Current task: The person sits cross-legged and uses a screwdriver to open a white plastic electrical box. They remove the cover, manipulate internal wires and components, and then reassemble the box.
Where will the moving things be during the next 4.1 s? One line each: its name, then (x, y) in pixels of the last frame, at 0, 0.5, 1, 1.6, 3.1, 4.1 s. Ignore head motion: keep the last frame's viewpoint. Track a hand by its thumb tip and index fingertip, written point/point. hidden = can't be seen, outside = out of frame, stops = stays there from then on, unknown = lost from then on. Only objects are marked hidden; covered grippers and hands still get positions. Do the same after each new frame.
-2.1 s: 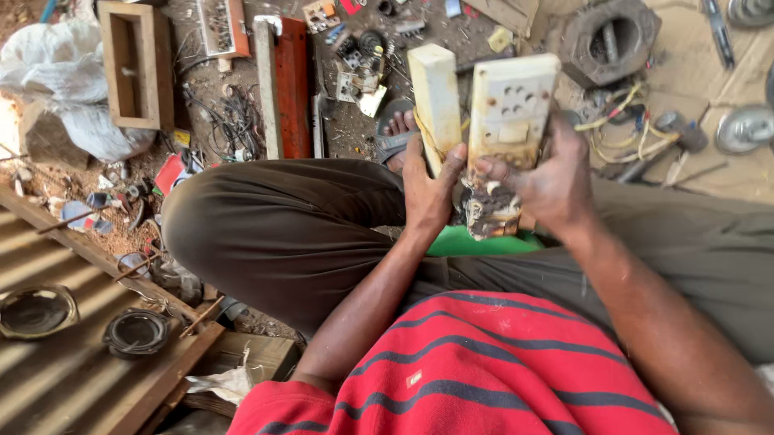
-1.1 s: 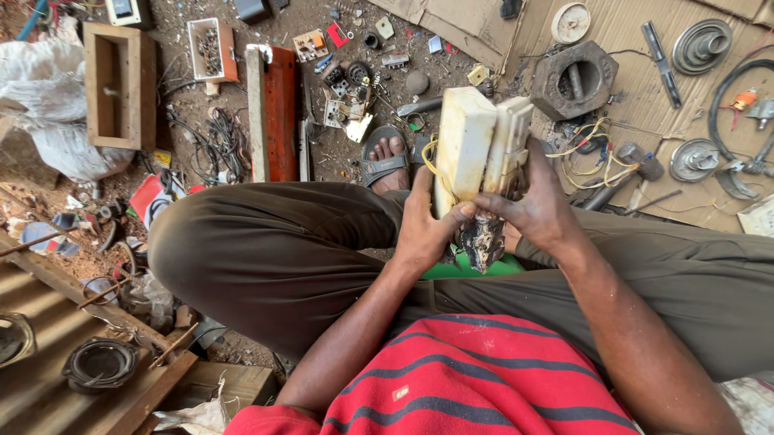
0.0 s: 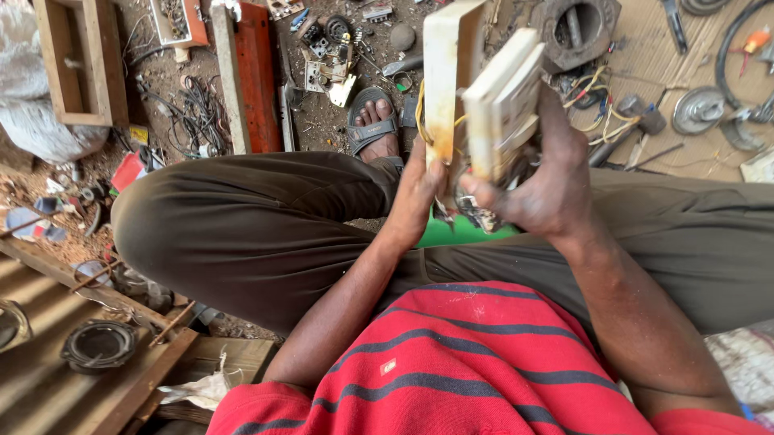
white switch and socket panel with wiring: (504, 121) (524, 104) (473, 109) (489, 125) (550, 142) (666, 120)
scorched white plastic back box: (447, 97) (421, 101) (424, 102) (434, 107) (487, 116) (579, 215)
left hand: (440, 163)/(449, 130) (390, 174)/(441, 161) (399, 153)/(430, 151) (444, 163)/(440, 168) (486, 194)/(435, 124) (574, 358)/(597, 307)
right hand: (465, 181)/(516, 83) (478, 191)/(562, 62) (481, 216)/(477, 191) (477, 228)/(488, 219) (542, 186)/(538, 93) (605, 161)/(721, 75)

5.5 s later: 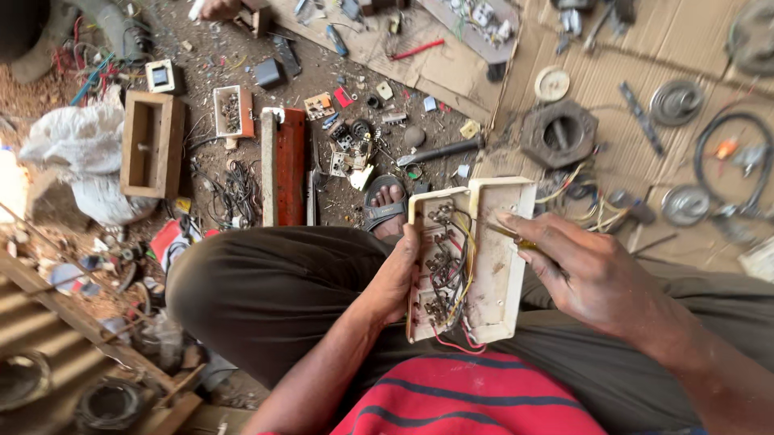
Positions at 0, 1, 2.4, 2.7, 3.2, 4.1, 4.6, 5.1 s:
white switch and socket panel with wiring: (438, 266) (436, 263) (450, 255) (451, 256) (441, 263) (462, 294) (462, 308) (461, 304)
scorched white plastic back box: (497, 260) (502, 225) (505, 213) (503, 217) (496, 220) (523, 270) (524, 318) (527, 318)
yellow-handled screwdriver: (520, 239) (500, 252) (510, 250) (512, 246) (507, 244) (490, 245) (495, 256) (506, 244)
left hand: (408, 230)/(447, 228) (412, 268)/(447, 230) (433, 256)/(457, 217) (432, 258)/(455, 220) (413, 260)/(444, 228) (429, 247)/(459, 253) (433, 243)/(471, 254) (436, 237)/(463, 257)
right hand: (522, 259)/(503, 218) (510, 270)/(499, 243) (517, 278)/(512, 240) (528, 274)/(517, 237) (528, 265)/(511, 231) (489, 261)/(491, 227) (489, 261)/(500, 249) (494, 253)/(507, 244)

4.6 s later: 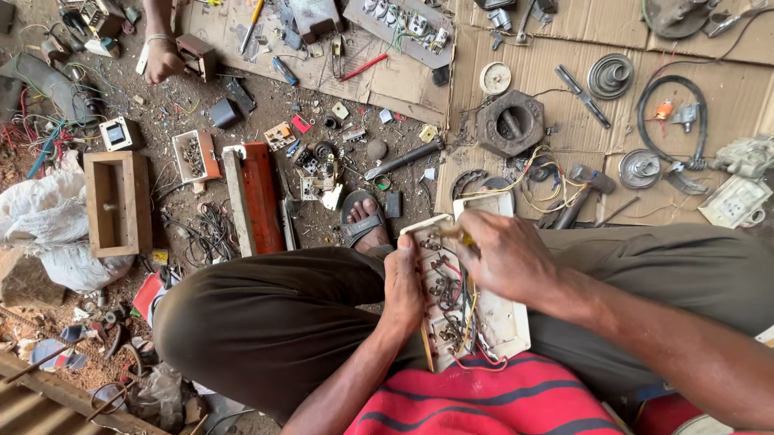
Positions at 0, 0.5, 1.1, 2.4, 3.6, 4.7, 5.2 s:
scorched white plastic back box: (498, 290) (503, 291) (501, 298) (506, 283) (467, 257) stops
yellow-handled screwdriver: (460, 237) (468, 225) (476, 234) (488, 254) (484, 264) (494, 256) (490, 254)
left hand: (403, 237)/(441, 241) (406, 231)/(436, 245) (407, 231)/(433, 221) (414, 240)/(447, 224) (390, 264)/(431, 216) (402, 262)/(442, 221) (410, 257)/(445, 223)
right hand: (455, 243)/(463, 230) (459, 235)/(469, 224) (459, 246)/(466, 233) (469, 255)/(475, 244) (487, 273)/(480, 256) (494, 263)/(483, 248) (496, 266)/(485, 246)

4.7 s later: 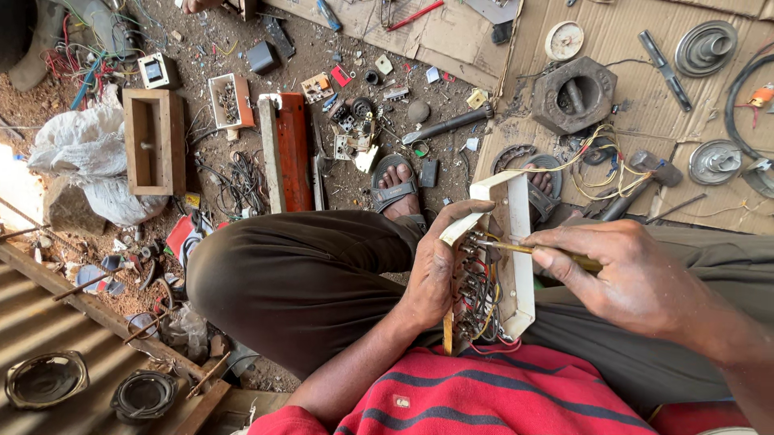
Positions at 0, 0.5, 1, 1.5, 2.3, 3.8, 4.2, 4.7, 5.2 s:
scorched white plastic back box: (512, 256) (511, 258) (513, 255) (513, 255) (512, 256) (533, 285) (527, 296) (525, 291) (527, 288)
yellow-handled screwdriver: (539, 253) (535, 250) (533, 244) (532, 241) (527, 239) (539, 237) (507, 245) (503, 243) (510, 251)
left hand: (438, 251)/(485, 206) (448, 247)/(488, 209) (452, 237)/(486, 206) (446, 235)/(485, 204) (443, 236)/(482, 203) (433, 234)/(485, 205) (441, 221)/(485, 209) (456, 223)/(488, 215) (481, 239)/(494, 218)
right hand: (539, 261)/(527, 242) (540, 265)/(531, 241) (533, 264)/(526, 236) (536, 262)/(534, 239) (535, 263)/(518, 228) (496, 251)/(506, 222) (492, 247)/(490, 227) (511, 255)/(509, 237) (507, 256)/(510, 244)

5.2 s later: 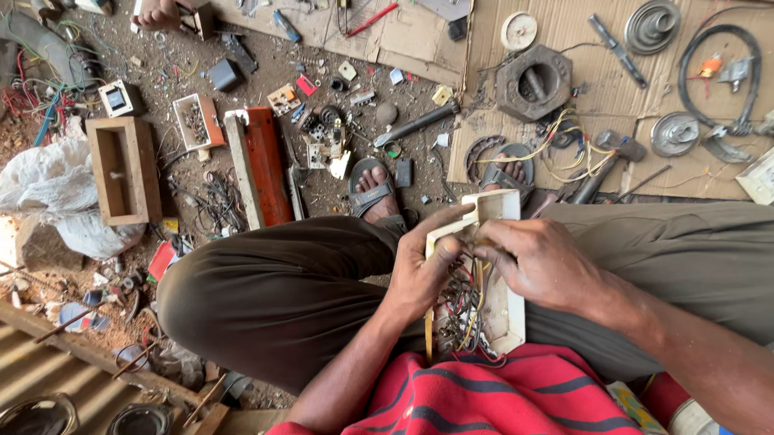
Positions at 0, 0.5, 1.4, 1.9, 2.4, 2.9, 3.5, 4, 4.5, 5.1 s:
scorched white plastic back box: (502, 280) (518, 288) (512, 286) (503, 280) (488, 269) (475, 276) (473, 279) (474, 279) (478, 279) (487, 276)
yellow-handled screwdriver: (484, 245) (494, 243) (501, 261) (501, 256) (543, 248) (496, 264) (494, 270) (498, 264) (502, 255) (495, 258)
left hand: (452, 237)/(465, 214) (448, 222)/(472, 219) (436, 230)/(464, 227) (429, 241)/(468, 235) (429, 239)/(458, 229) (428, 240)/(463, 231) (430, 239)/(465, 229) (428, 239)/(464, 230) (427, 240)/(458, 230) (433, 237)/(455, 233)
right hand: (481, 251)/(483, 239) (484, 247)/(484, 234) (484, 258)/(488, 249) (477, 255)/(487, 253) (498, 251)/(504, 236) (463, 259)/(466, 250) (464, 257)/(466, 249) (462, 260)/(465, 249) (467, 259)/(471, 237) (467, 254)/(472, 242)

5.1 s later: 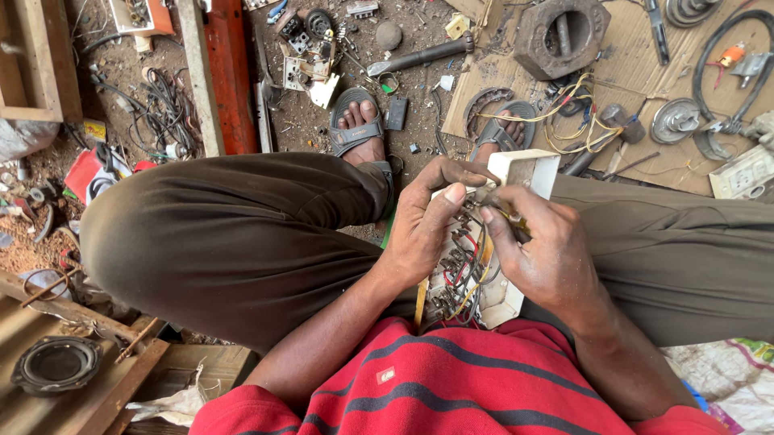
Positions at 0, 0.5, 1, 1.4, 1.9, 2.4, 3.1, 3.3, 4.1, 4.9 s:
white switch and socket panel with wiring: (457, 262) (460, 263) (447, 243) (432, 225) (416, 216) (413, 218) (402, 199) (407, 186) (390, 150) (399, 154)
scorched white plastic back box: (510, 242) (521, 246) (529, 213) (554, 207) (538, 214) (509, 199) (523, 199) (518, 190) (468, 149) (480, 139)
yellow-handled screwdriver: (518, 222) (522, 228) (614, 192) (647, 182) (630, 185) (578, 193) (533, 252) (524, 249) (492, 252) (487, 237)
left hand: (458, 190)/(477, 188) (448, 184)/(465, 181) (413, 176)/(459, 171) (376, 159)/(452, 169) (364, 145)/(443, 140) (345, 153)/(405, 117) (336, 150)/(401, 127) (382, 180)/(439, 163) (364, 180)/(422, 164) (381, 190)/(406, 155)
right hand: (486, 215)/(494, 201) (522, 197)/(524, 201) (569, 199)/(565, 198) (617, 183)/(609, 186) (590, 189)/(579, 177) (544, 194)/(553, 168) (497, 262)/(500, 251) (485, 251)/(495, 242) (522, 268)/(490, 229) (503, 259)/(487, 229)

